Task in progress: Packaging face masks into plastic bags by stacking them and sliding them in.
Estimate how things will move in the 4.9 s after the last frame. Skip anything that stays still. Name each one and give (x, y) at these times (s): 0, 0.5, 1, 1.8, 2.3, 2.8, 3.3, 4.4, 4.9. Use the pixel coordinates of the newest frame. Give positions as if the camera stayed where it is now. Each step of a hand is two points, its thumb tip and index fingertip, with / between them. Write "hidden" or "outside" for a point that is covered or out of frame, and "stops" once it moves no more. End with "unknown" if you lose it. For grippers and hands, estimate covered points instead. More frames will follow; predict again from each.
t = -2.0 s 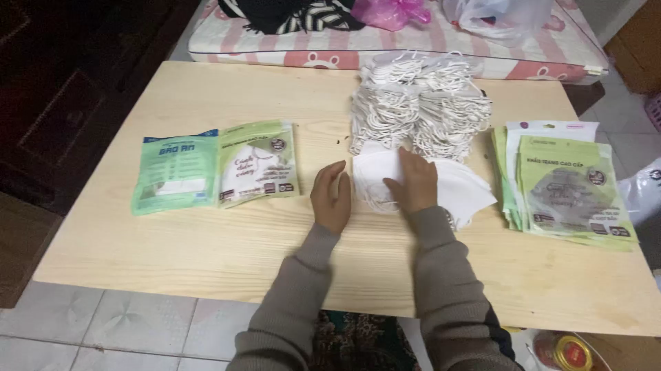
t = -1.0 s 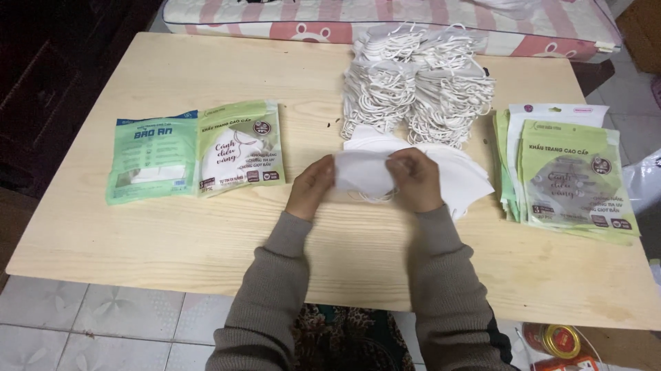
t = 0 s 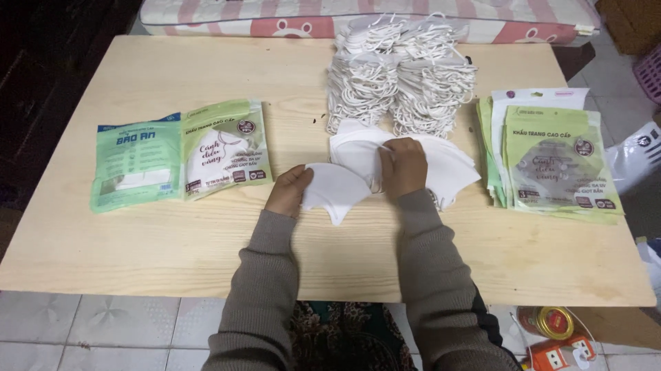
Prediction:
white face mask: (360, 153) (338, 180) (335, 182) hidden hidden hidden hidden hidden hidden
white face mask: hidden hidden hidden (358, 147) (375, 133) (337, 180) hidden hidden hidden
right hand: (382, 148)/(383, 147) (360, 167)/(364, 164) (361, 157)/(365, 156) (372, 157)/(382, 130) (411, 133)/(416, 131) (362, 167)/(362, 163) (370, 152)/(388, 121) (370, 155)/(383, 123) (371, 155)/(380, 126)

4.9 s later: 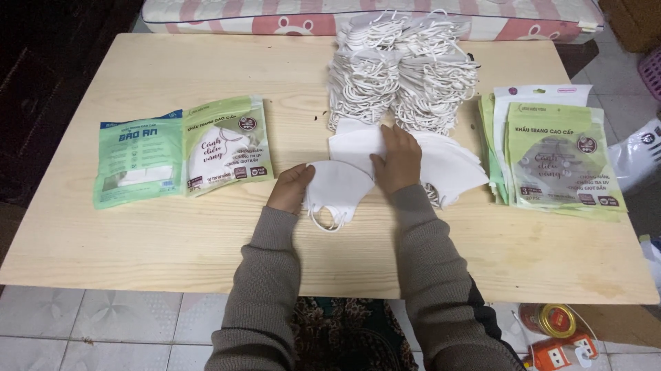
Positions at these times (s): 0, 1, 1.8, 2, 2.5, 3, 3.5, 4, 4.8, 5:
stack of white face masks: (338, 189) (333, 183) (327, 183) (328, 184) (324, 183) (330, 182) (320, 174) (328, 183) stops
white face mask: (356, 144) (373, 143) (337, 166) (336, 167) (360, 154) (331, 177) hidden hidden hidden hidden
white face mask: hidden hidden hidden hidden hidden (356, 138) (351, 139) (343, 166) hidden hidden
white face mask: hidden hidden hidden hidden hidden hidden hidden (348, 129) (357, 134) (361, 136)
left hand: (314, 167)/(322, 166) (310, 164)/(312, 163) (298, 162)/(308, 161) (299, 158)/(310, 160) (301, 163)/(308, 165) (308, 164)/(313, 162) (294, 160)/(299, 153) (301, 164)/(308, 152) (308, 167)/(314, 162) (309, 166)/(316, 161)
right hand: (374, 155)/(383, 126) (400, 144)/(408, 139) (360, 159)/(367, 153) (361, 157)/(367, 153) (387, 148)/(396, 144) (350, 167)/(357, 160) (364, 154)/(372, 135) (359, 153)/(362, 149) (379, 130)/(379, 127) (385, 136)/(387, 132)

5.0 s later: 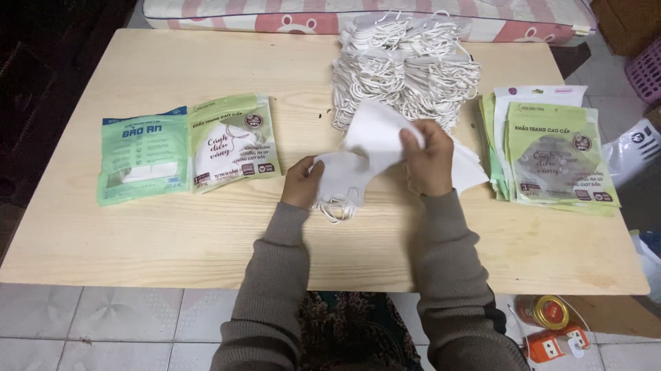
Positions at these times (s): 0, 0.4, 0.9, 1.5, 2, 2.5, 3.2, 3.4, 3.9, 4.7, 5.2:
stack of white face masks: (342, 180) (347, 185) (353, 180) (344, 183) (349, 186) (348, 188) (348, 188) (347, 187) (352, 194) (353, 183) (358, 185)
white face mask: (377, 134) (347, 181) hidden hidden hidden hidden hidden hidden hidden hidden hidden
white face mask: hidden hidden hidden (428, 153) (428, 153) (428, 153) (431, 154) (390, 175) (357, 189) hidden hidden
left hand: (322, 163)/(328, 158) (328, 165)/(333, 163) (330, 161)/(332, 157) (325, 166)/(328, 162) (332, 166)/(335, 163) (330, 167)/(332, 165) (327, 168)/(330, 166) (332, 165)/(335, 164) (336, 163)/(342, 164) (335, 162)/(338, 160) (339, 163)/(342, 142)
right hand: (399, 134)/(402, 130) (364, 170)/(366, 163) (440, 167)/(457, 145) (415, 161)/(440, 145) (425, 163)/(439, 150) (427, 163)/(445, 153) (445, 149)/(449, 157) (396, 162)/(405, 156) (369, 172)/(369, 166) (417, 150)/(426, 136) (430, 161)/(447, 149)

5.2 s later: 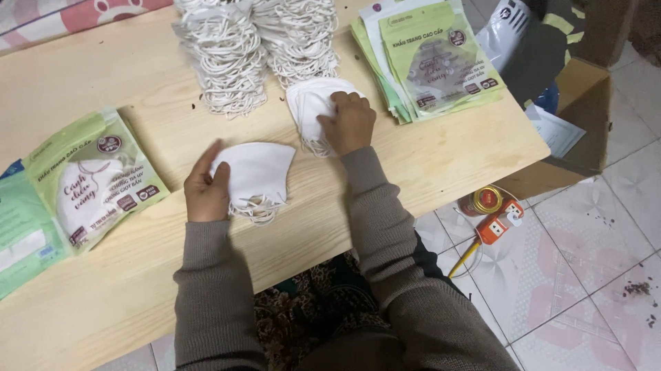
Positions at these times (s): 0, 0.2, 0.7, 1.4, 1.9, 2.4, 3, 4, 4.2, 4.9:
white face mask: (318, 108) (317, 117) (261, 172) hidden hidden hidden hidden hidden hidden hidden
white face mask: hidden hidden hidden (314, 108) (314, 108) (288, 125) (260, 166) hidden hidden hidden
left hand: (223, 162)/(215, 138) (227, 168)/(230, 153) (224, 156)/(239, 155) (222, 163)/(227, 163) (220, 161)/(226, 160) (217, 164)/(219, 159) (233, 157)/(242, 152) (204, 159)/(206, 145) (218, 159)/(220, 146) (225, 155)/(231, 146)
right hand: (322, 118)/(333, 100) (332, 102)/(333, 101) (264, 149)/(263, 138) (307, 122)/(330, 94) (312, 116)/(335, 89) (291, 112)/(297, 109) (257, 154)/(267, 150) (319, 116)/(331, 84) (317, 118)/(336, 85) (330, 84)/(335, 81)

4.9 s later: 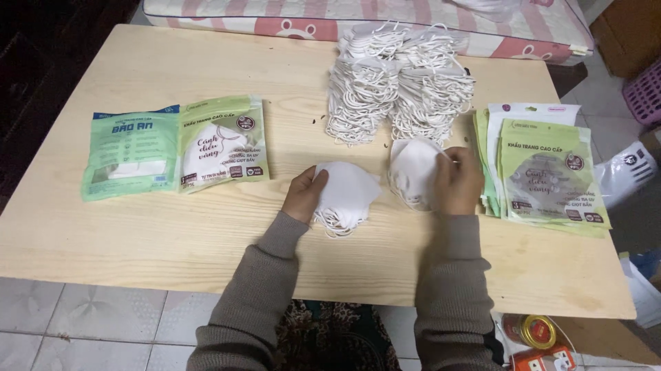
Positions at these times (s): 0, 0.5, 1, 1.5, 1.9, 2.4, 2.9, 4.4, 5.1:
white face mask: (417, 167) (358, 196) (362, 201) (352, 194) (352, 198) (381, 198) (349, 199) (373, 186) (349, 194)
left hand: (325, 171)/(332, 166) (324, 176)/(334, 170) (330, 176)/(341, 172) (324, 172)/(335, 170) (317, 170)/(328, 168) (324, 173)/(331, 165) (332, 174)/(345, 176) (329, 174)/(335, 164) (333, 175)/(339, 167)
right hand: (440, 154)/(445, 153) (367, 179)/(371, 169) (371, 183)/(374, 167) (368, 179)/(371, 177) (366, 181)/(368, 178) (386, 173)/(388, 174) (353, 181)/(358, 179) (387, 169)/(394, 162) (362, 178)/(365, 173)

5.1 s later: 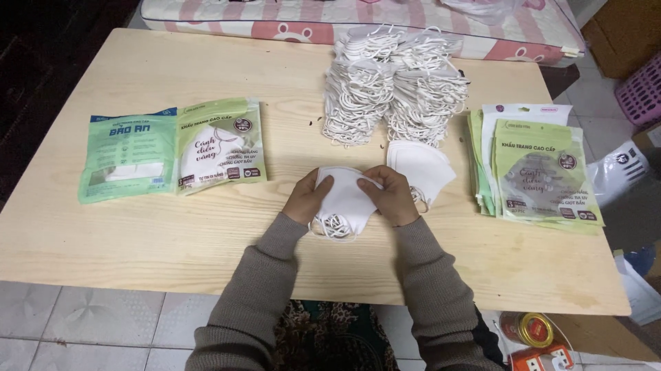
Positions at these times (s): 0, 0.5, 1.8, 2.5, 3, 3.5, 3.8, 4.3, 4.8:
white face mask: (421, 168) (421, 168) (347, 195) hidden hidden hidden hidden hidden hidden
white face mask: hidden hidden (415, 162) (415, 162) (415, 162) (418, 152) (359, 190) (347, 195) hidden
left hand: (331, 178)/(337, 169) (329, 175)/(335, 168) (319, 171)/(327, 168) (333, 178)/(338, 169) stops
right hand: (360, 180)/(363, 175) (415, 171)/(437, 152) (364, 179)/(367, 174) (405, 161)/(404, 157) (415, 169)/(442, 148) (442, 152)/(447, 151) (376, 177)/(379, 175) (363, 184)/(365, 181) (415, 166)/(434, 149)

